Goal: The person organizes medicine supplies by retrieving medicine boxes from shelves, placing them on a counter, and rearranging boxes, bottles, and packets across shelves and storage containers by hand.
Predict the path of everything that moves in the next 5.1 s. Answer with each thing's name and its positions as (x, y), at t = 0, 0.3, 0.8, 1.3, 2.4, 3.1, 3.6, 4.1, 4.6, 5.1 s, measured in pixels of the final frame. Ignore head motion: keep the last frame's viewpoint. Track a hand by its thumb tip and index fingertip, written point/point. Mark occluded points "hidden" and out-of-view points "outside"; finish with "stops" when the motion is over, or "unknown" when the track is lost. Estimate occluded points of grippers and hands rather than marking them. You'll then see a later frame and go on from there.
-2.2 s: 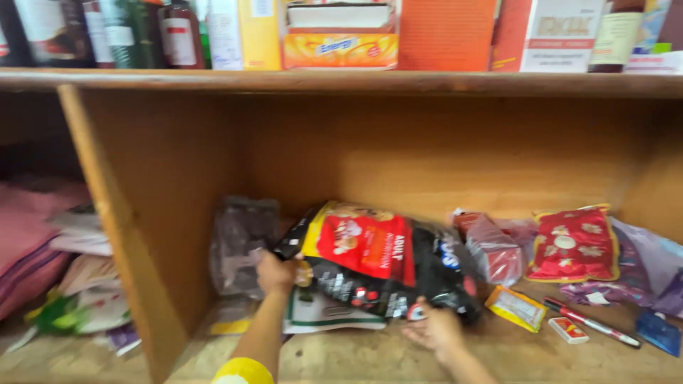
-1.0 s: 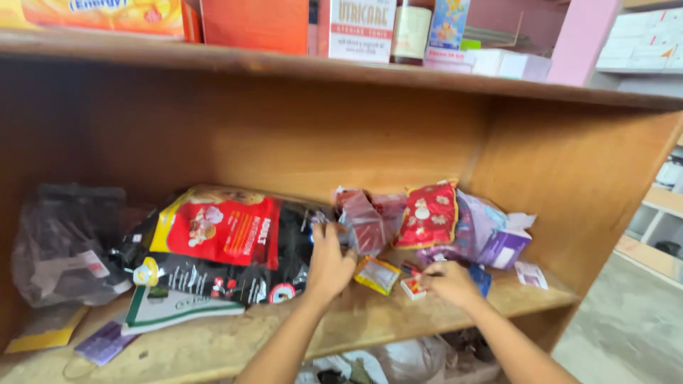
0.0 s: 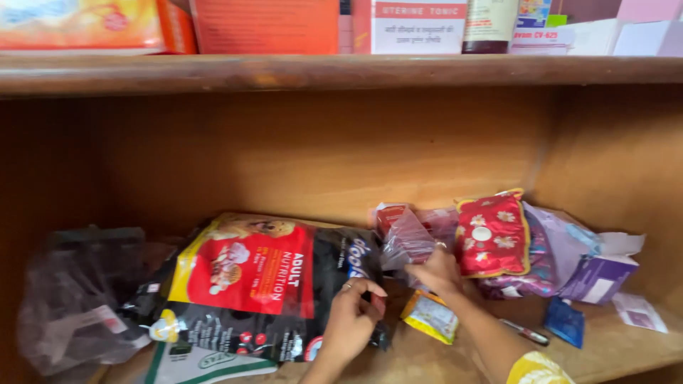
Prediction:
clear plastic bag: (408, 243) (436, 273) (497, 254) (444, 276) (438, 280) (421, 287) (409, 298) (400, 309) (425, 295) (448, 295)
red Iglobin syrup box: (402, 229) (433, 252) (501, 215) (442, 241) (457, 264) (449, 263) (441, 271) (442, 263) (507, 218) (510, 248)
flat white medicine box with colourful logo: hidden hidden (459, 206) (401, 273) (495, 335) stops
flat blue and white medicine box: hidden (447, 294) (453, 252) (397, 233) (396, 254) (396, 290) (393, 300) (381, 308) (405, 299) (422, 319)
left hand: (372, 307)/(380, 294) (401, 309)/(406, 297) (436, 281)/(423, 271) (420, 268)/(418, 263) (429, 263)/(367, 223) (387, 219)/(382, 222) (382, 224)/(386, 223) (354, 270)/(355, 263) (375, 273)/(377, 254) (425, 240)/(431, 230)
right hand: (410, 269)/(433, 254) (469, 283)/(471, 274) (535, 274)/(515, 259) (470, 316)/(448, 297) (464, 225)/(468, 220) (456, 224)/(446, 222) (432, 234)/(412, 223) (451, 264)/(432, 218) (532, 207)/(542, 172) (515, 249)/(514, 200)

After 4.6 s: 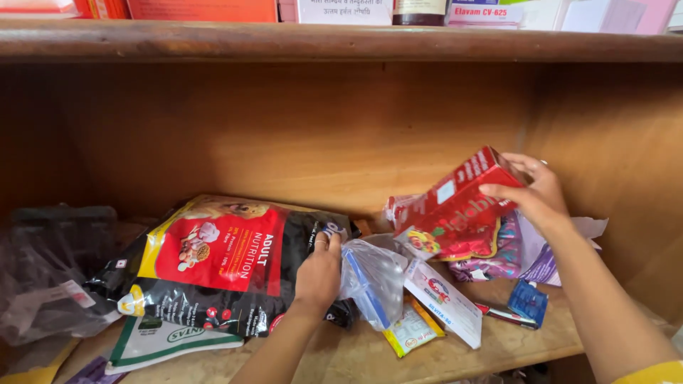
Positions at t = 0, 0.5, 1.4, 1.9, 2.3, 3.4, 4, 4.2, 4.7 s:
clear plastic bag: (374, 279) (387, 278) (402, 273) (402, 273) (402, 273) (402, 273) (382, 291) (379, 299) (393, 313)
red Iglobin syrup box: (459, 205) (460, 234) outside outside outside outside stops
flat white medicine box with colourful logo: (443, 301) (443, 301) (443, 301) (443, 301) (443, 301) (443, 301) (468, 306) (461, 294) (501, 297)
flat blue and white medicine box: (366, 286) (378, 304) hidden hidden hidden (368, 325) (368, 325) (368, 325) (362, 321)
left hand: (330, 258)/(333, 239) (375, 224)/(382, 215) outside outside outside (481, 224)/(477, 211) (390, 337)/(381, 285) (358, 309)/(345, 299) (353, 312)/(320, 270)
right hand: (483, 193)/(497, 159) (467, 236)/(470, 188) outside outside outside (632, 253)/(613, 234) (471, 314)/(468, 301) (471, 287)/(464, 284) (517, 291)/(496, 271)

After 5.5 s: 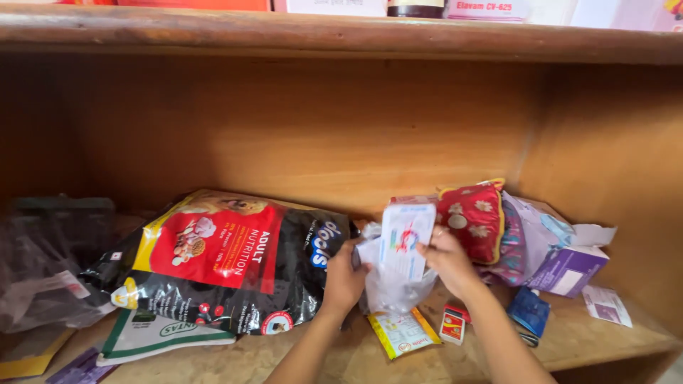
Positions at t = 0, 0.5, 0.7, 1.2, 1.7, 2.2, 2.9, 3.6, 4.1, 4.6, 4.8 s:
clear plastic bag: (393, 279) (367, 274) (379, 273) (413, 290) (413, 290) (413, 290) (413, 290) (413, 290) (405, 277) (282, 237) (225, 210)
flat white medicine box with colourful logo: (406, 245) (425, 253) (448, 236) (439, 229) (491, 223) outside outside outside hidden hidden hidden
flat blue and white medicine box: (382, 267) (398, 259) (421, 233) (416, 220) (458, 221) outside outside outside hidden hidden hidden
left hand: (368, 264)/(357, 239) (359, 274)/(343, 265) (349, 279)/(352, 258) (421, 219)/(410, 205) (446, 213)/(412, 205) outside outside (445, 247)/(445, 228) (399, 309)/(385, 253) (269, 223)/(273, 214) (223, 208)/(217, 195)
right hand: (417, 247)/(414, 233) (420, 266)/(416, 248) (445, 251)/(443, 234) (438, 243)/(462, 214) (492, 237)/(504, 205) outside outside (523, 246)/(516, 235) (412, 301)/(409, 267) (294, 268)/(300, 223) (253, 243)/(259, 211)

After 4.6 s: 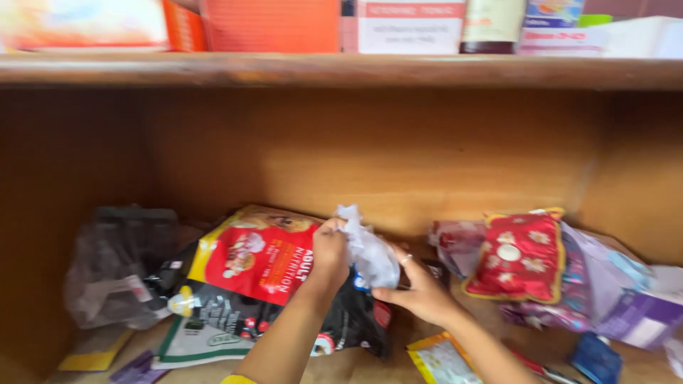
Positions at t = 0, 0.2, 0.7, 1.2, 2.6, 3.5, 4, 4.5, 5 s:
clear plastic bag: (368, 252) (310, 219) (243, 204) stops
knotted clear plastic bag: (457, 245) (457, 245) (484, 231) (498, 241) (490, 310) (475, 309) (477, 306) (473, 314) (463, 317)
red Iglobin syrup box: (456, 237) (456, 237) (479, 230) (486, 238) (471, 282) (471, 294) (473, 286) (470, 286) (467, 306)
flat blue and white medicine box: hidden hidden hidden hidden (487, 351) (436, 327) (435, 345) (432, 355) (431, 343)
red floral heating pouch: (518, 256) (518, 256) (518, 256) (569, 249) (571, 265) stops
left hand: (349, 236)/(354, 227) (307, 217)/(302, 204) (385, 205)/(384, 196) (474, 257)/(462, 238) (477, 245)/(465, 226) (450, 246)/(459, 239) (453, 289)/(455, 261) (445, 282)/(446, 275) (428, 275)/(434, 249)
right hand: (379, 285)/(386, 238) (334, 255)/(340, 223) (465, 254)/(458, 239) (533, 260)/(531, 245) (496, 259)/(489, 251) (503, 283)/(498, 272) (515, 268)/(502, 258) (493, 265)/(492, 241) (491, 258)/(488, 249)

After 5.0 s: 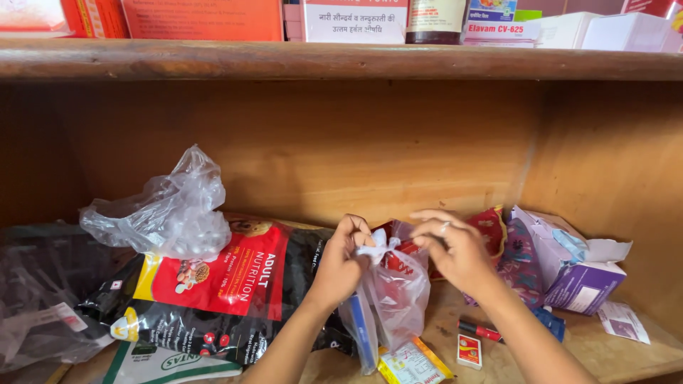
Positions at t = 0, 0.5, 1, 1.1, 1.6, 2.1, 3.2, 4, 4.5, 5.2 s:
knotted clear plastic bag: (393, 293) (386, 304) (397, 307) (399, 316) (400, 296) (406, 306) (426, 312) stops
red Iglobin syrup box: (399, 277) (399, 277) (399, 277) (399, 277) (400, 272) (406, 279) (426, 220) (624, 198) outside outside
left hand: (365, 262)/(368, 236) (355, 247)/(357, 226) (355, 249)/(361, 247) (363, 265)/(369, 266) (391, 232)/(371, 232) (406, 268)/(389, 236) (433, 196)/(411, 162) (623, 262)/(558, 186) outside outside/(682, 13)
right hand: (418, 238)/(415, 230) (397, 259)/(421, 250) (407, 261)/(432, 267) (411, 275)/(427, 274) (428, 229)/(420, 222) (429, 246)/(417, 239) (429, 231)/(431, 199) (624, 255)/(630, 213) outside outside

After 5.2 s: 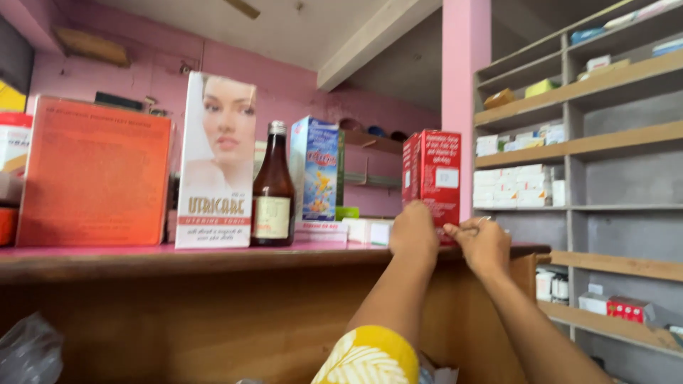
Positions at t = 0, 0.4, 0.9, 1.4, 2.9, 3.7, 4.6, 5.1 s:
flat blue and white medicine box: outside outside outside outside (349, 341) (575, 123) (485, 164) (496, 174)
left hand: (428, 223)/(419, 216) (315, 377)/(317, 358) outside outside (340, 370)/(345, 369) (496, 241)/(485, 250) (545, 241)/(473, 220) (501, 225)/(469, 239)
right hand: (447, 229)/(464, 230) (388, 359)/(400, 353) outside outside outside/(420, 359) (653, 240)/(624, 245) (509, 230)/(513, 245) (503, 235)/(495, 247)

